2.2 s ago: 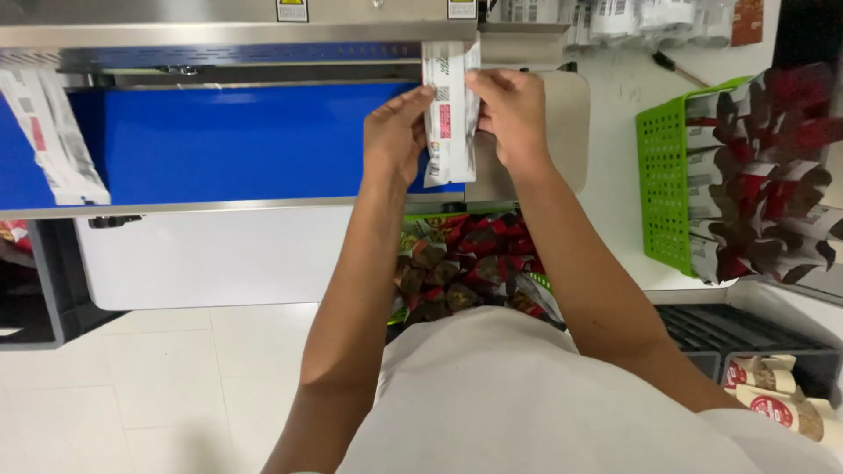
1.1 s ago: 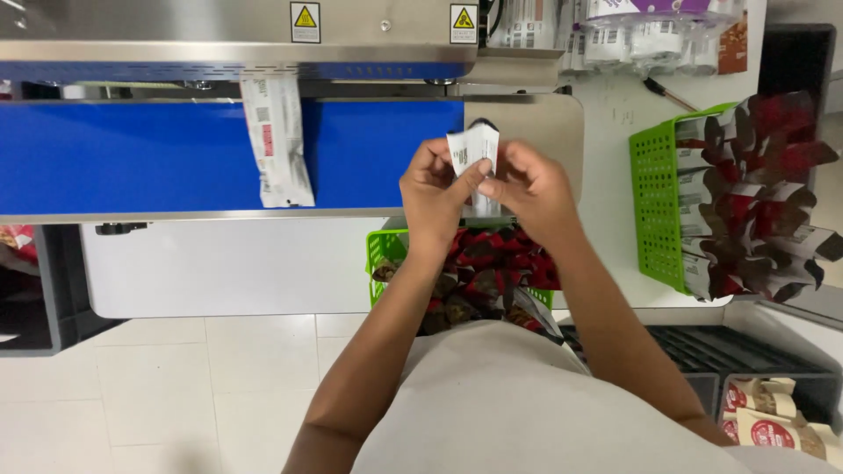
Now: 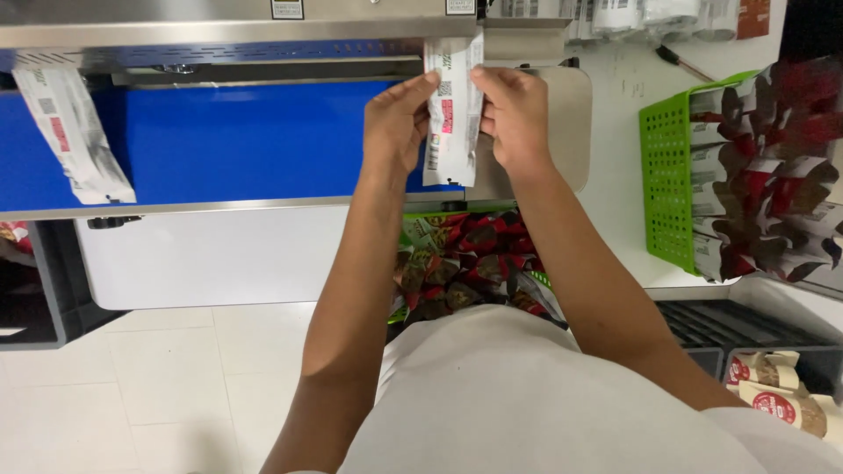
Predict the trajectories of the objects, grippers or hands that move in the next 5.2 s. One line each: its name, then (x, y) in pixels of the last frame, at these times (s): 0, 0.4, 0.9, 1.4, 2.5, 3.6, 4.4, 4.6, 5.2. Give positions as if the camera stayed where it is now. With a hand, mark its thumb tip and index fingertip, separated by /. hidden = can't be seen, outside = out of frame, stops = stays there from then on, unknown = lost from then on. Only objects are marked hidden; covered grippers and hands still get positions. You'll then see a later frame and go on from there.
white and red snack pouch: (453, 112) (385, 123) (385, 123) (385, 123) (385, 123) hidden hidden hidden hidden
white and red snack pouch: hidden hidden (423, 287) (514, 243) (110, 124) stops
white and red snack pouch: hidden hidden hidden hidden hidden (534, 131) (552, 128) (550, 132) (553, 112)
left hand: (436, 80)/(439, 81) (350, 165)/(327, 137) (423, 257)/(395, 233) (492, 177)/(484, 174) (400, 165)/(392, 154) (464, 149)/(464, 153) (469, 107)/(458, 102) (487, 100)/(455, 83) (500, 96)/(494, 99)
right hand: (472, 74)/(465, 79) (425, 229)/(411, 226) (411, 246)/(427, 242) (503, 186)/(505, 173) (465, 226)/(470, 231) (509, 143)/(492, 161) (528, 134)/(513, 138) (529, 142)/(518, 149) (534, 81)/(531, 90)

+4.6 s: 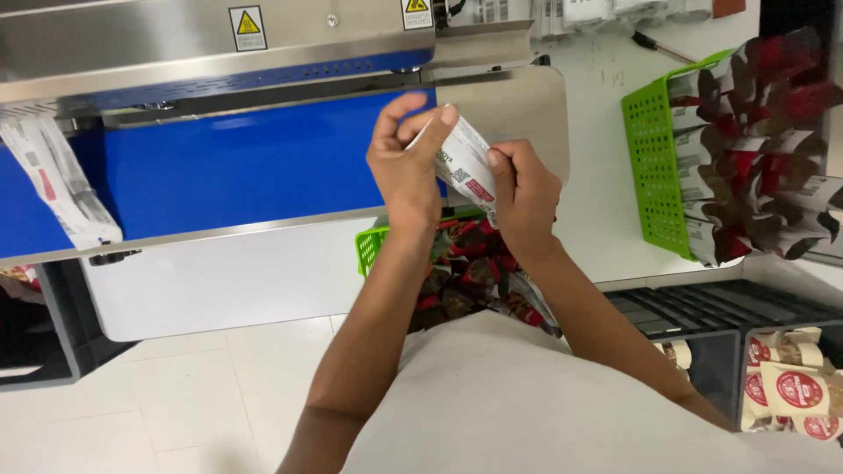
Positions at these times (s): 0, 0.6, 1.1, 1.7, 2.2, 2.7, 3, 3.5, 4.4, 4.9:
white and red snack pouch: (461, 161) (483, 132) (427, 128) (187, 154) (187, 154) (187, 154) (187, 154) (187, 154) hidden hidden
white and red snack pouch: hidden hidden hidden (442, 249) (448, 180) (469, 127) (447, 115) (378, 134) (243, 168) (243, 168)
white and red snack pouch: hidden hidden hidden hidden hidden hidden hidden hidden (455, 272) (473, 224)
left hand: (451, 113)/(420, 98) (465, 106)/(462, 109) (412, 89)/(419, 92) (418, 218)/(404, 192) (446, 186)/(443, 163) (463, 107)/(461, 102) (428, 101)/(434, 98) (354, 108)/(359, 99) (503, 242)/(490, 201) (462, 176)/(464, 180)
right hand: (496, 150)/(488, 156) (499, 88)/(498, 96) (455, 80)/(474, 79) (461, 242)/(481, 257) (479, 176)/(517, 86) (487, 104)/(488, 115) (470, 88)/(467, 100) (403, 105)/(402, 106) (491, 191)/(486, 186) (489, 198)/(501, 153)

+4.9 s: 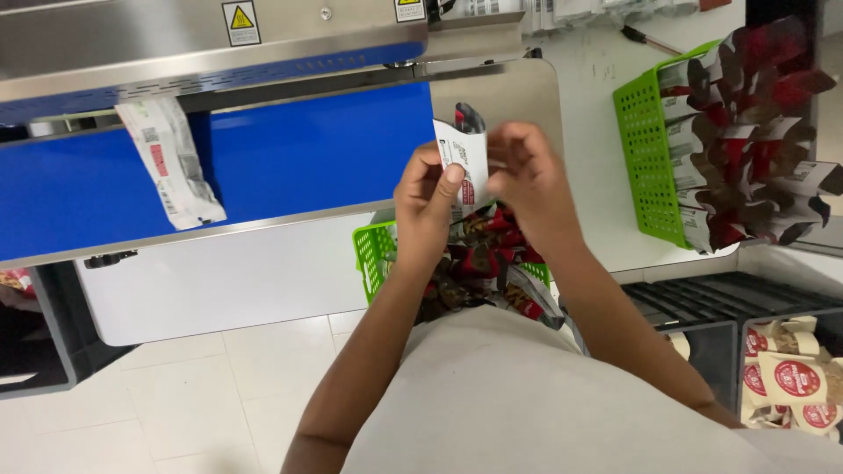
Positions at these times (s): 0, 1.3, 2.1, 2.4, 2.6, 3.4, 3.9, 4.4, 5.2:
white and red snack pouch: (462, 161) (480, 109) (271, 161) (271, 161) (271, 161) (271, 161) (271, 161) (271, 161) hidden
white and red snack pouch: hidden hidden hidden (444, 231) (447, 188) (433, 117) (357, 138) stops
white and red snack pouch: hidden hidden hidden hidden hidden hidden hidden (448, 172) (425, 120)
left hand: (455, 162)/(457, 167) (456, 99)/(454, 101) (364, 167)/(360, 154) (478, 270)/(447, 190) (466, 190)/(464, 175) (411, 97)/(417, 99) (338, 163)/(309, 136) (440, 179)/(435, 162) (402, 104)/(406, 103)
right hand: (483, 181)/(494, 138) (494, 87)/(486, 94) (462, 241)/(458, 248) (450, 199)/(461, 213) (490, 135)/(466, 150) (451, 82)/(449, 87) (399, 279)/(403, 283) (477, 137)/(479, 137) (440, 84)/(435, 86)

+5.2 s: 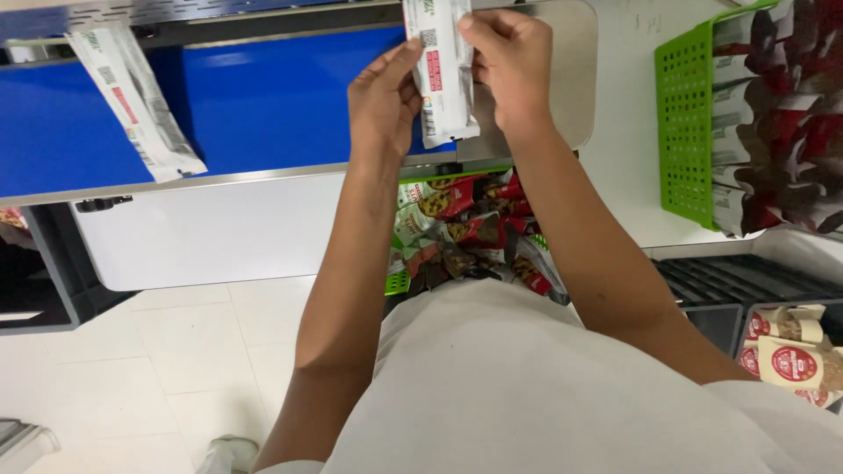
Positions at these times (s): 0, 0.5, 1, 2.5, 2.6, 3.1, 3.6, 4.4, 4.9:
white and red snack pouch: (443, 66) (341, 76) (341, 76) (341, 76) hidden hidden hidden hidden hidden
white and red snack pouch: hidden (449, 233) (394, 145) (422, 83) outside stops
white and red snack pouch: hidden hidden hidden hidden hidden (480, 222) (497, 180) (507, 72) (470, 98)
left hand: (417, 47)/(422, 46) (423, 152)/(415, 118) (472, 137)/(464, 114) (386, 49)/(394, 45) (359, 58)/(349, 39) (498, 246)/(503, 187) (490, 176)/(504, 147) (476, 39)/(486, 53) (488, 43)/(471, 36)
right hand: (463, 24)/(457, 26) (466, 212)/(480, 220) (486, 178)/(492, 44) (460, 28)/(453, 27) (466, 119)/(461, 127) (509, 201)/(493, 202) (517, 136)/(504, 153) (501, 59)/(515, 50) (490, 97)/(488, 99)

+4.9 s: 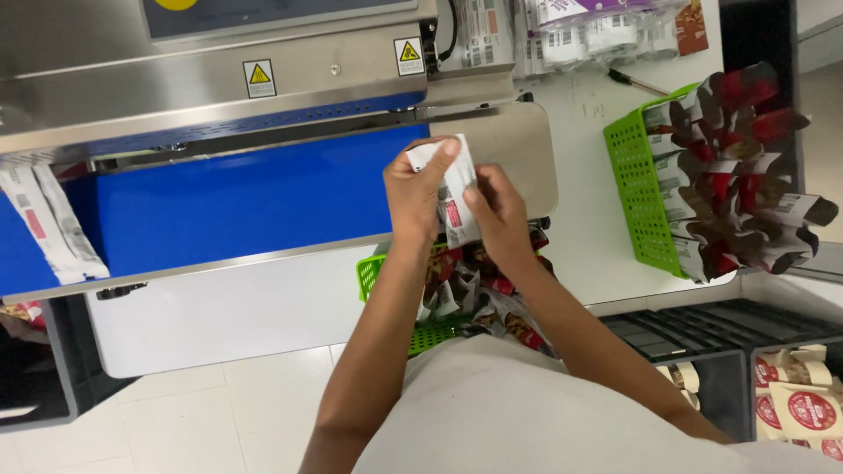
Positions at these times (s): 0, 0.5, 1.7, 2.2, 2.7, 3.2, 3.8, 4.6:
white and red snack pouch: (448, 188) (456, 151) (286, 194) (286, 194) (286, 194) (286, 194) (286, 194) hidden
white and red snack pouch: hidden hidden (435, 286) (450, 222) (464, 205) (459, 156) (385, 168) (385, 168)
left hand: (459, 144)/(446, 139) (436, 132)/(435, 131) (439, 281)/(435, 256) (455, 218)/(440, 216) (451, 171)/(437, 169) (440, 135)/(442, 135) (366, 173)/(344, 153) (452, 206)/(440, 201)
right hand: (465, 184)/(464, 185) (469, 120)/(472, 136) (433, 258)/(424, 269) (455, 232)/(462, 193) (479, 175)/(473, 190) (467, 121)/(465, 132) (450, 241)/(443, 247) (444, 245)/(452, 202)

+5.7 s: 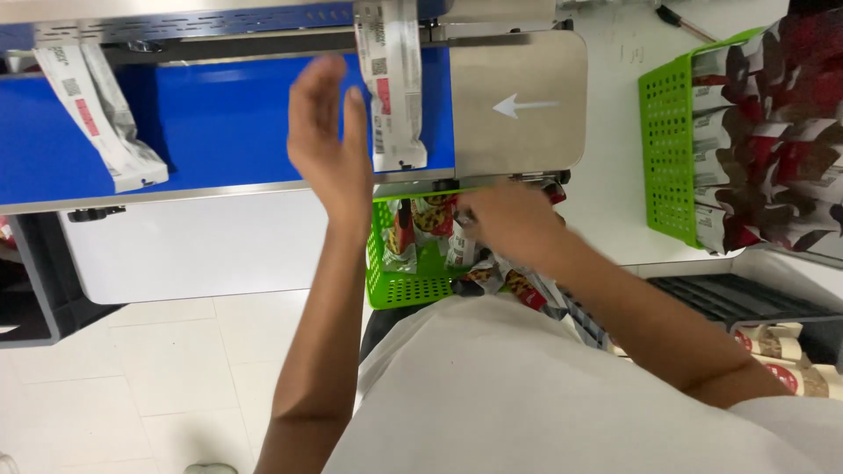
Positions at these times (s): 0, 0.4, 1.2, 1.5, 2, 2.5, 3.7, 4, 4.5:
white and red snack pouch: (462, 240) (466, 209) (493, 146) (490, 90) (457, 76) (133, 100) stops
white and red snack pouch: (399, 237) (399, 237) (399, 237) (399, 237) (399, 237) (400, 239) (487, 102) (468, 81) (390, 91)
left hand: (353, 92)/(334, 65) (464, 197)/(463, 174) (456, 119)/(456, 108) (473, 75)/(469, 75) (426, 49)/(430, 56) (378, 137)/(364, 140) (482, 107)/(474, 102) (452, 82)/(451, 74) (371, 103)/(334, 66)
right hand: (461, 235)/(462, 218) (489, 204)/(488, 197) (472, 170)/(480, 139) (497, 75)/(495, 75) (469, 47)/(483, 40) (410, 238)/(402, 211) (501, 80)/(503, 88) (487, 56)/(484, 52) (460, 157)/(455, 170)

